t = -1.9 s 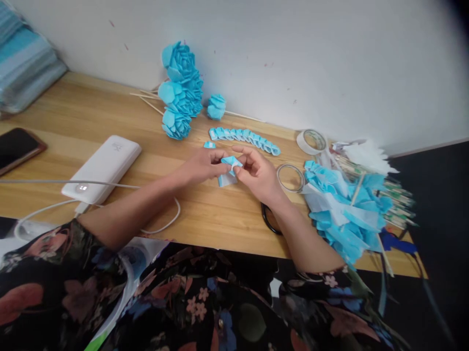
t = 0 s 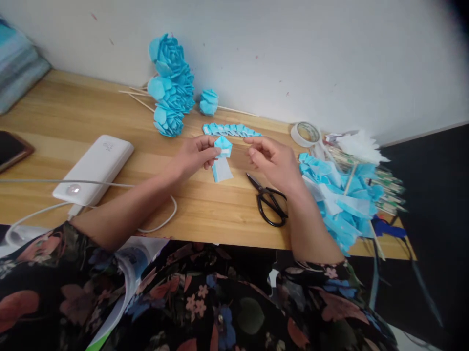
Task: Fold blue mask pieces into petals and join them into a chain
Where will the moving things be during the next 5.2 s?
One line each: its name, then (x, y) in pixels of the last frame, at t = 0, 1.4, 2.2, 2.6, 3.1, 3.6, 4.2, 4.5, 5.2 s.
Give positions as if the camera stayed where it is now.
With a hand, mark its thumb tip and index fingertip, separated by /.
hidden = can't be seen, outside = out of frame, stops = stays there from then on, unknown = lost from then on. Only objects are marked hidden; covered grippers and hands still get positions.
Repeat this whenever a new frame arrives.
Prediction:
small folded blue mask petal: (223, 146) (227, 152) (229, 157) (229, 156) (227, 157) (229, 154) (231, 154) stops
left hand: (220, 152)/(217, 153) (223, 156)/(219, 163) (226, 160)/(221, 168) (226, 160)/(223, 165) (224, 159)/(219, 167) (225, 157)/(220, 166) (227, 160)/(228, 166) (228, 161)/(226, 169) (230, 160)/(225, 162)
right hand: (249, 152)/(241, 144) (242, 148)/(236, 152) (241, 154)/(238, 159) (240, 154)/(233, 156) (237, 159)/(229, 158) (248, 148)/(245, 136) (235, 157)/(234, 141) stops

